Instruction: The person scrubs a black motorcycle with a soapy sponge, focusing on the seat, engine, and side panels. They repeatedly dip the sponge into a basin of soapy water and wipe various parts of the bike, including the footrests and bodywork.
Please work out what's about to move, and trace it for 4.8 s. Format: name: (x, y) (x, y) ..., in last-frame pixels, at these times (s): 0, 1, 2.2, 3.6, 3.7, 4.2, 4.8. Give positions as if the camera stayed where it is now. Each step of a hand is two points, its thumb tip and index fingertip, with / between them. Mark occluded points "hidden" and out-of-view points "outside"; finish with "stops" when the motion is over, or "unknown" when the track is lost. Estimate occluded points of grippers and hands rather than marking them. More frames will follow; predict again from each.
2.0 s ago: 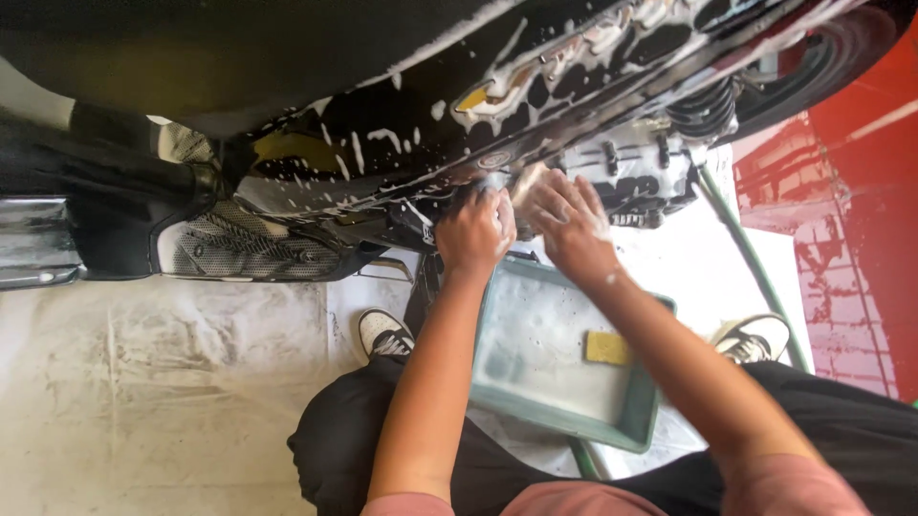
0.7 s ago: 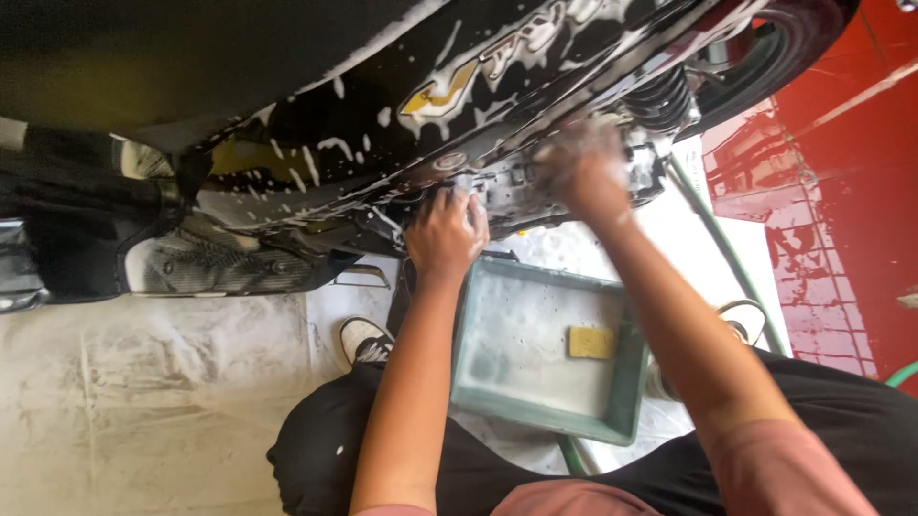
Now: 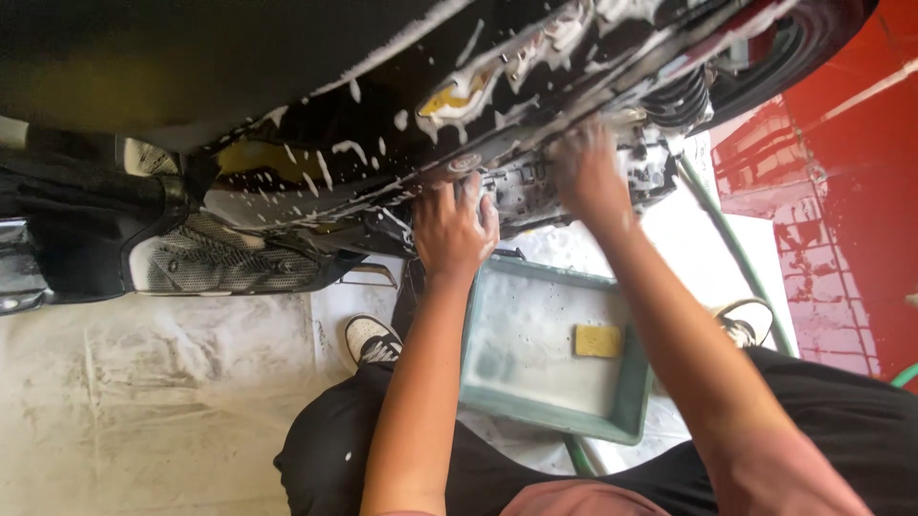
worn tan sponge: (577, 136) (612, 132) (651, 171) (640, 168) (597, 197) (583, 214) (574, 216)
left hand: (486, 194)/(477, 172) (488, 198)/(479, 173) (525, 232)/(544, 182) (542, 228)/(548, 160) (561, 211)/(557, 158) (550, 215)/(557, 161) (545, 217)/(556, 158)
right hand: (560, 163)/(560, 135) (598, 164)/(587, 149) (656, 201)/(640, 177) (648, 174)/(637, 167) (614, 203)/(593, 190) (600, 227)/(605, 211) (598, 224)/(603, 220)

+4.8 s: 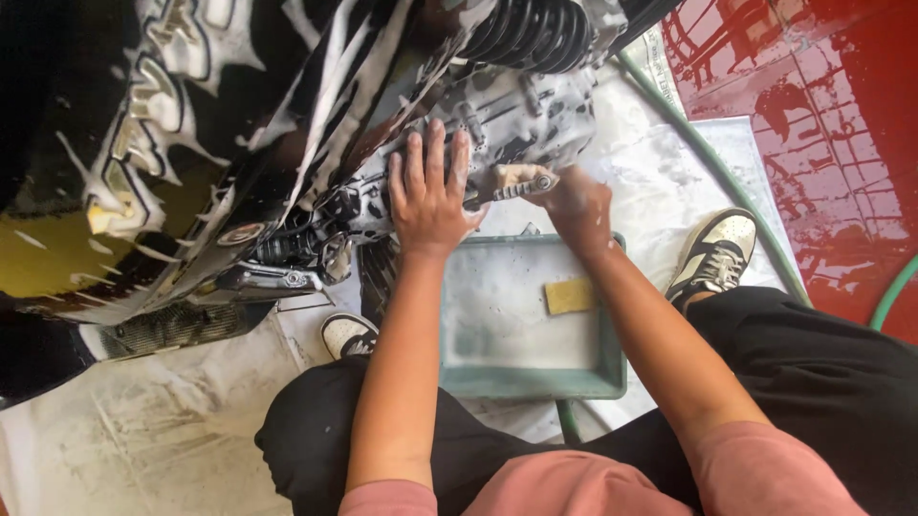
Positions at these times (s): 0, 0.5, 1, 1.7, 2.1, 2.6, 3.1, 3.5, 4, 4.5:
worn tan sponge: (519, 181) (558, 121) (576, 104) (594, 126) (578, 154) (545, 172) (591, 141) (589, 134) (587, 124) (553, 146)
left hand: (487, 191)/(464, 137) (497, 199)/(469, 138) (498, 189)/(467, 141) (493, 186)/(462, 137) (495, 202)/(457, 128) (514, 174)/(463, 119) stops
right hand: (547, 182)/(548, 178) (575, 102)/(589, 97) (569, 120)/(581, 109) (594, 136)/(596, 113) (565, 158)/(576, 153) (544, 186)/(560, 167) (593, 132)/(586, 123) (520, 174)/(509, 176) (582, 134)/(583, 110) (566, 154)/(556, 145)

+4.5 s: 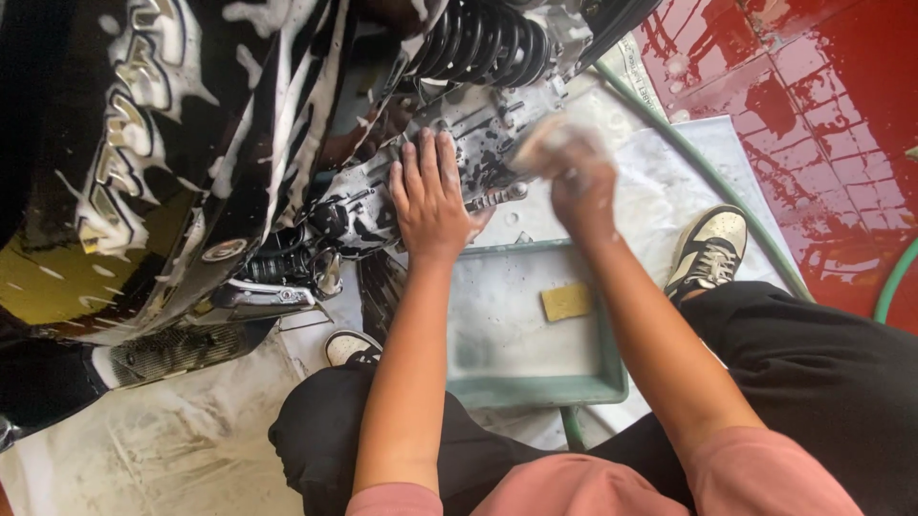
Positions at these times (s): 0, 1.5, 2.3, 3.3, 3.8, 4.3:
worn tan sponge: (539, 145) (495, 43) (511, 230) (514, 348) (509, 356) (525, 347)
yellow rectangular sponge: (565, 301) (565, 301) (565, 301) (579, 324) (544, 306) (373, 324)
left hand: (499, 181)/(443, 131) (459, 206)/(450, 160) (497, 269)/(495, 243) (520, 366)/(504, 348) (504, 352)/(495, 334) (292, 323)/(326, 273)
right hand: (553, 152)/(542, 144) (482, 76)/(485, 56) (513, 231)/(495, 223) (596, 330)/(589, 307) (552, 306)/(555, 296) (392, 299)/(377, 263)

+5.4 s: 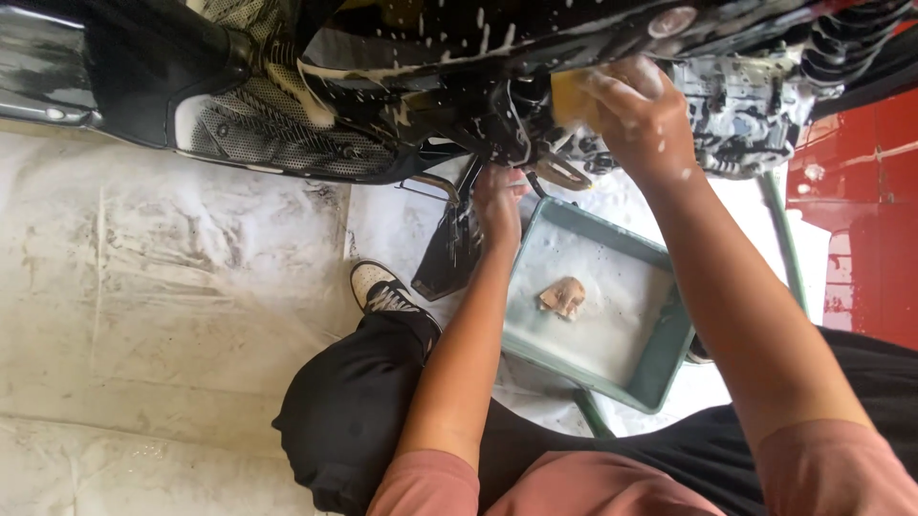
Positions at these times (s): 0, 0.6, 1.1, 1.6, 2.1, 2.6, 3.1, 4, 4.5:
yellow rectangular sponge: (578, 97) (565, 107) (565, 103) (631, 147) (685, 129) (657, 199) (608, 314) (583, 335) (627, 326)
green plastic basin: (600, 304) (600, 304) (600, 304) (600, 304) (600, 304) (600, 304) (602, 312) (596, 324) (616, 332)
left hand: (504, 173)/(514, 166) (534, 182)/(532, 167) (520, 199)/(517, 179) (536, 208)/(533, 186) (546, 216)/(541, 198) (548, 251)/(542, 225) (510, 294)/(497, 277) (481, 323)/(476, 307) (504, 335)/(493, 328)
right hand: (586, 89)/(583, 78) (577, 111)/(555, 75) (603, 94)/(555, 79) (638, 135)/(613, 141) (677, 137)/(696, 118) (659, 201)/(678, 190) (616, 315)/(620, 315) (601, 355)/(602, 338) (634, 336)/(653, 329)

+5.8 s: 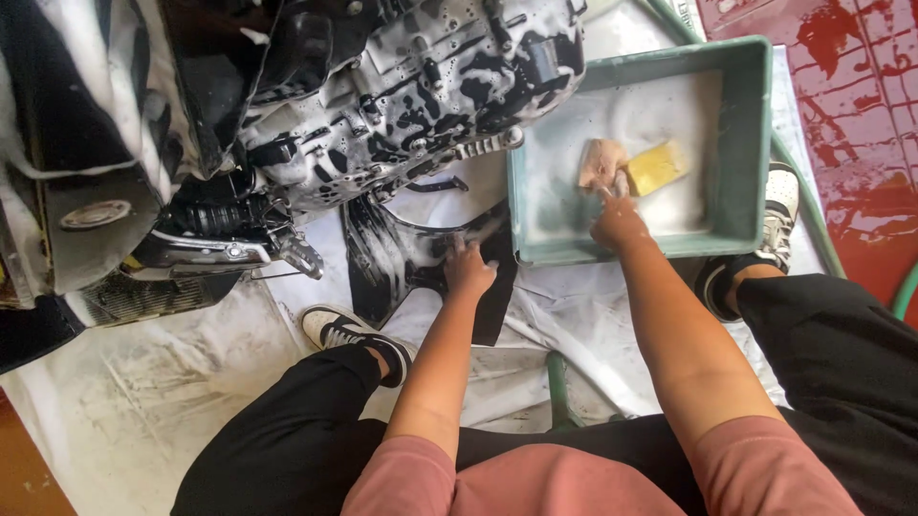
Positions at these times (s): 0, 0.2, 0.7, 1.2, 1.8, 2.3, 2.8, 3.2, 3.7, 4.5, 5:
worn tan sponge: (601, 165) (604, 169) (592, 190) (540, 241) hidden hidden hidden hidden (547, 199) (504, 253) (487, 284)
black scooter floor mat with silver stripes: (427, 261) (432, 268) (441, 273) (420, 269) (490, 322) (433, 330) (412, 321) (438, 314) (426, 320) (439, 309) (451, 318)
left hand: (498, 258)/(479, 243) (490, 265)/(476, 234) (467, 264)/(468, 246) (429, 279)/(428, 253) (519, 318)/(509, 310) (452, 362)/(453, 353) (387, 354)/(382, 333) (441, 333)/(433, 317) (515, 280)/(507, 254) (482, 306)/(460, 282) (460, 348)/(424, 328)
right hand: (593, 226)/(598, 186) (584, 222)/(597, 187) (583, 208)/(598, 203) (549, 231)/(556, 224) (578, 267)/(552, 243) (410, 325)/(408, 301) (495, 302)/(504, 279) (539, 324)/(545, 305) (548, 221)/(551, 204) (508, 236)/(508, 238) (496, 306)/(478, 285)

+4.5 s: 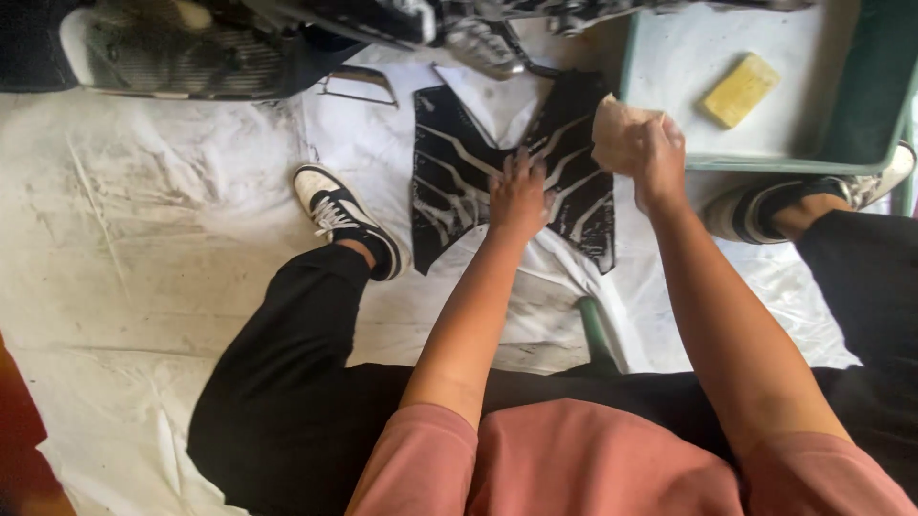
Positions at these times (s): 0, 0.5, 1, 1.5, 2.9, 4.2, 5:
worn tan sponge: (621, 136) (572, 170) (595, 162) (550, 209) (547, 189) (482, 163) (472, 156)
left hand: (554, 194)/(539, 158) (500, 234)/(468, 200) (500, 238)/(474, 195) (507, 251)/(484, 205) (500, 249)/(501, 216) (466, 242)/(457, 221) (471, 241)/(455, 207)
right hand: (642, 114)/(632, 119) (571, 199)/(557, 168) (584, 191)/(580, 175) (546, 245)/(547, 214) (531, 249)/(537, 197) (475, 207)/(474, 173) (485, 158)/(480, 144)

